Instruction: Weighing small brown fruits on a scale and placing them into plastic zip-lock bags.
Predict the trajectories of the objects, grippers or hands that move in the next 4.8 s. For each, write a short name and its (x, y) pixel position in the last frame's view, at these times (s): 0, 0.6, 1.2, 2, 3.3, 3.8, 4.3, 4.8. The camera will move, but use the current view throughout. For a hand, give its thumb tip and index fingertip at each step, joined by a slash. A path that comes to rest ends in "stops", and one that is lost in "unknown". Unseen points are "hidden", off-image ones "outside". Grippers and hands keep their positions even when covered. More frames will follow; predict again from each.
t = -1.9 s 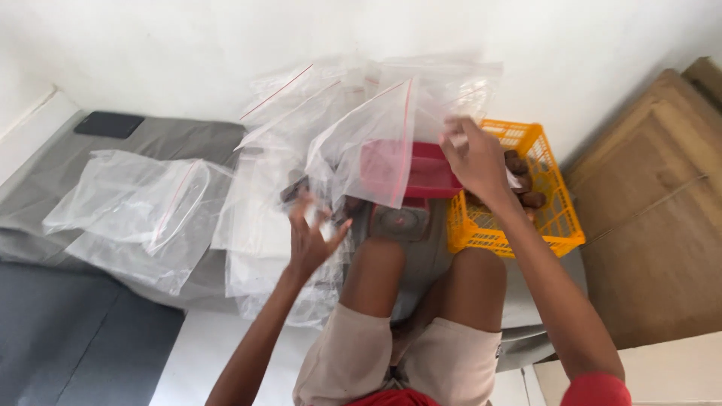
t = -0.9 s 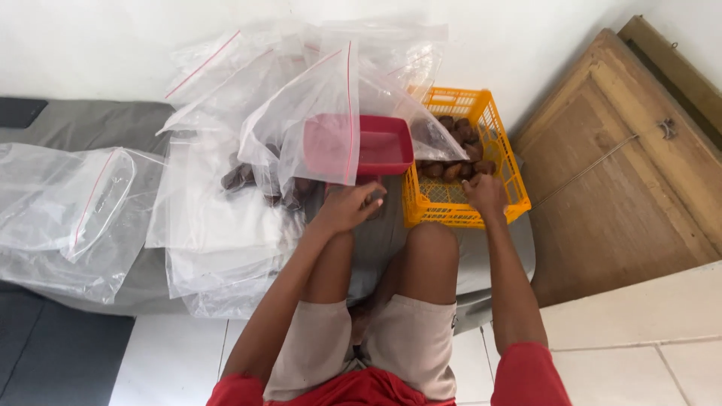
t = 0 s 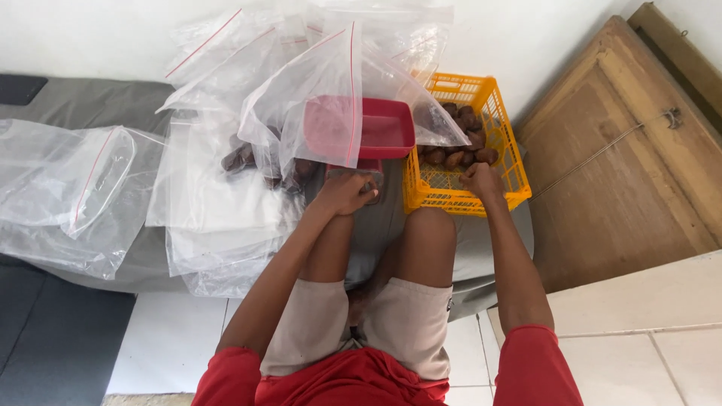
round brown fruit: hidden hidden hidden (460, 168) (417, 170) (416, 117) (335, 101) hidden
clear zip-lock bag of fruit: (305, 109) (305, 109) (305, 109) (305, 109) (305, 109) (305, 109) (292, 106) (281, 106)
left hand: (375, 192)/(373, 190) (395, 195)/(395, 193) (380, 194)/(377, 190) (375, 194)/(376, 186) (405, 182)/(414, 159) (427, 133)/(414, 108) (342, 110)/(327, 87) (343, 127)/(337, 111)
right hand: (463, 178)/(466, 180) (478, 175)/(490, 162) (472, 186)/(485, 168) (459, 163)/(466, 174) (417, 174)/(422, 171) (440, 164)/(428, 164) (431, 169)/(425, 171) (427, 173)/(422, 175)

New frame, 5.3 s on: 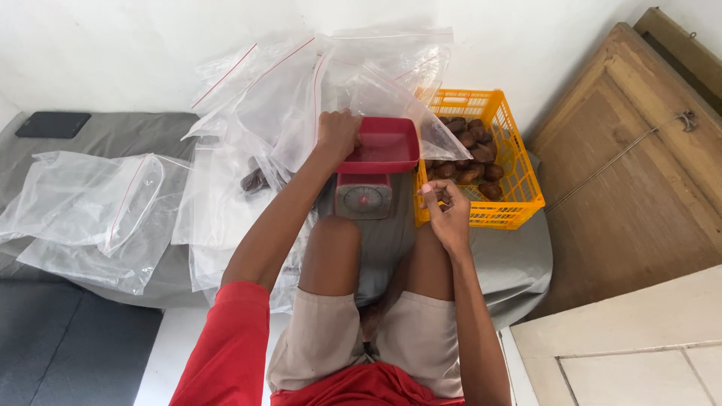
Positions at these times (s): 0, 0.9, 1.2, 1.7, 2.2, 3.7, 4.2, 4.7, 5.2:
dark brown tapered fruit: hidden hidden hidden hidden hidden (481, 174) (484, 175) (426, 142) (387, 133)
left hand: (348, 140)/(353, 127) (354, 148)/(360, 123) (390, 137)/(395, 118) (399, 142)/(404, 122) (392, 135)/(394, 124) (471, 194)/(468, 164) (482, 184)/(479, 167) (425, 152)/(425, 140) (380, 139)/(383, 128)
right hand: (428, 185)/(426, 188) (427, 186)/(423, 190) (463, 170)/(463, 164) (479, 193)/(490, 167) (484, 199)/(488, 193) (488, 160)/(487, 186) (485, 162)/(490, 185) (479, 164)/(474, 183) (470, 183)/(471, 194)

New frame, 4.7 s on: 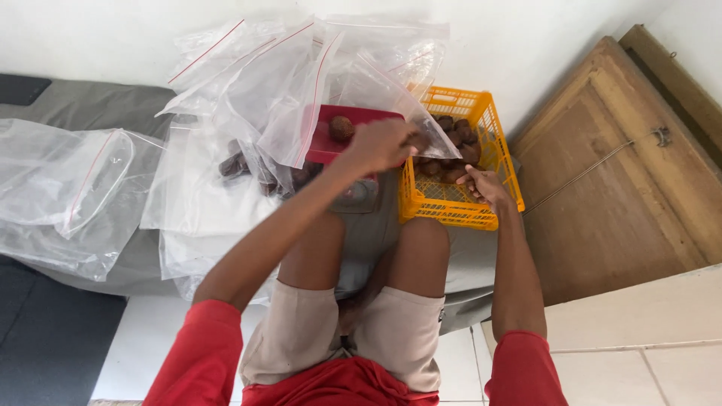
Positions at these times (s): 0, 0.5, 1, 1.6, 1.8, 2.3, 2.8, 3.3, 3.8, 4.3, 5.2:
dark brown tapered fruit: (417, 141) (377, 127) (375, 132) (378, 136) stops
oblong brown fruit: hidden hidden hidden (453, 182) (452, 189) (455, 195) (449, 185) (455, 181) (416, 130) (345, 142) (336, 145)
left hand: (415, 150)/(415, 138) (369, 133)/(373, 122) (365, 132)/(380, 113) (370, 137)/(377, 113) (378, 131)/(384, 106) (419, 136)/(425, 123) (444, 194)/(447, 164) (463, 181)/(454, 164) (417, 139)/(413, 123) (343, 148)/(341, 138) (332, 149)/(326, 136)
right hand: (466, 165)/(459, 183) (455, 184)/(455, 194) (463, 186)/(457, 188) (455, 195)/(454, 180) (454, 193)/(455, 193) (452, 196)/(460, 198) (449, 170)/(456, 192) (453, 167)/(456, 188) (448, 168)/(450, 185) (447, 177)/(449, 187) (413, 175)/(417, 142)

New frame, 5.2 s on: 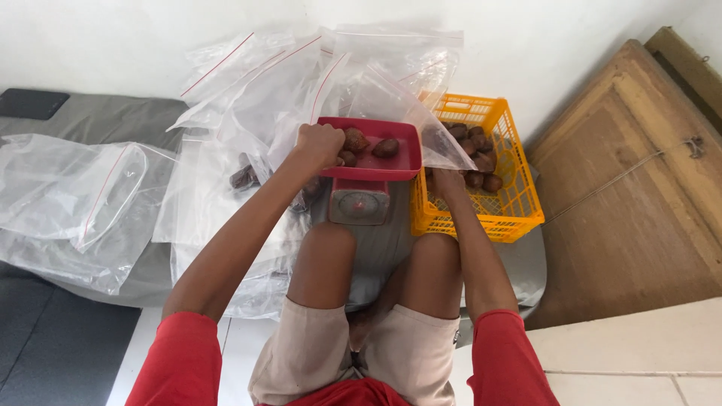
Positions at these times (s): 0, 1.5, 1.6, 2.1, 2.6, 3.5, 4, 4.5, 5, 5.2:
small brown fruit: hidden (445, 180) (443, 180) (393, 148) (380, 154) (375, 159) (374, 161) stops
left hand: (341, 161)/(335, 148) (430, 183)/(432, 157) (438, 186)/(439, 161) (397, 152)/(397, 138) (381, 163)/(382, 146) (380, 166)/(382, 157) (381, 161)/(384, 150) (246, 255)/(244, 230) (235, 241)/(238, 237) (232, 234)/(234, 230)
right hand: (425, 186)/(429, 152) (458, 167)/(449, 179) (457, 168)/(439, 184) (427, 158)/(407, 171) (436, 171)/(425, 178) (432, 176)/(425, 182) (425, 178)/(423, 184) (415, 181)/(416, 184) (382, 200)/(386, 197) (353, 210)/(352, 207)

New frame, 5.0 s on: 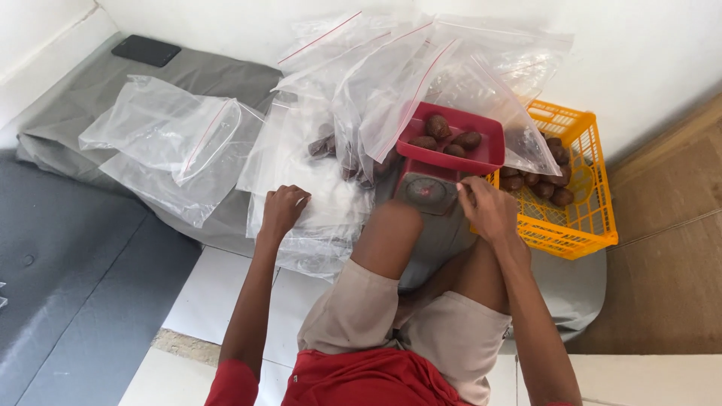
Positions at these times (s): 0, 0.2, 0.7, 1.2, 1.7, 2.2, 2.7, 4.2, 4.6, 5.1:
empty clear zip-lock bag: (310, 180) (310, 180) (310, 180) (310, 180) (310, 180) (310, 180) (310, 180) (460, 185) (527, 200) (499, 216)
clear zip-lock bag of fruit: (359, 85) (359, 85) (359, 85) (359, 85) (325, 80) (322, 81) (325, 81) (338, 91) stops
left hand: (306, 201)/(308, 198) (307, 194)/(308, 190) (314, 181)/(314, 180) (361, 188)/(326, 130) (362, 175)/(340, 150) (363, 170)/(347, 138) (349, 172)/(344, 142) (334, 145)/(342, 159) (354, 292)/(353, 286) (334, 259)/(328, 297)
right hand: (460, 186)/(464, 184) (433, 189)/(433, 186) (327, 214)/(332, 204) (322, 223)/(330, 204) (327, 203)/(330, 203) (335, 201)/(335, 206) (348, 204)/(349, 210) (529, 153)/(548, 190) (654, 166)/(673, 201) (619, 118)/(647, 153)

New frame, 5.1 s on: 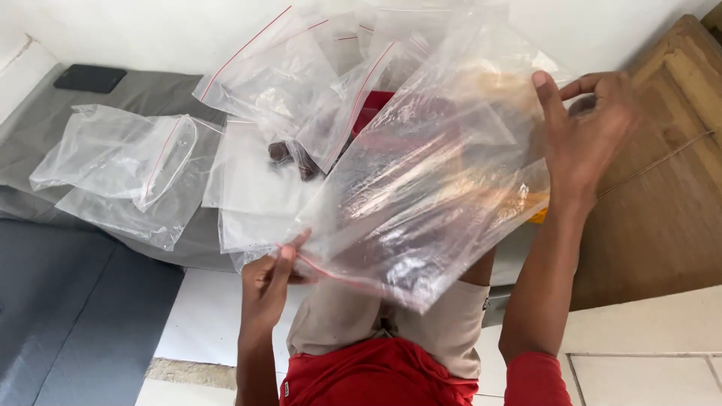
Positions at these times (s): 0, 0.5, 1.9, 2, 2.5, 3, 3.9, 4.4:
empty clear zip-lock bag: (429, 180) (400, 191) (400, 196) (400, 195) (401, 194) (400, 218) (405, 236) (397, 230)
left hand: (290, 250)/(291, 289) (318, 255)/(316, 234) (305, 257)/(300, 226) (307, 253)/(298, 228) (321, 251)/(320, 236) (312, 248)/(327, 246) (317, 252)/(315, 264) (333, 279)/(319, 266)
right hand: (535, 70)/(568, 101) (361, 292)/(387, 256) (468, 276)/(493, 265) (473, 276)/(489, 263) (475, 269)/(496, 247) (465, 279)/(455, 270) (481, 290)/(482, 297) (461, 300)/(472, 283)

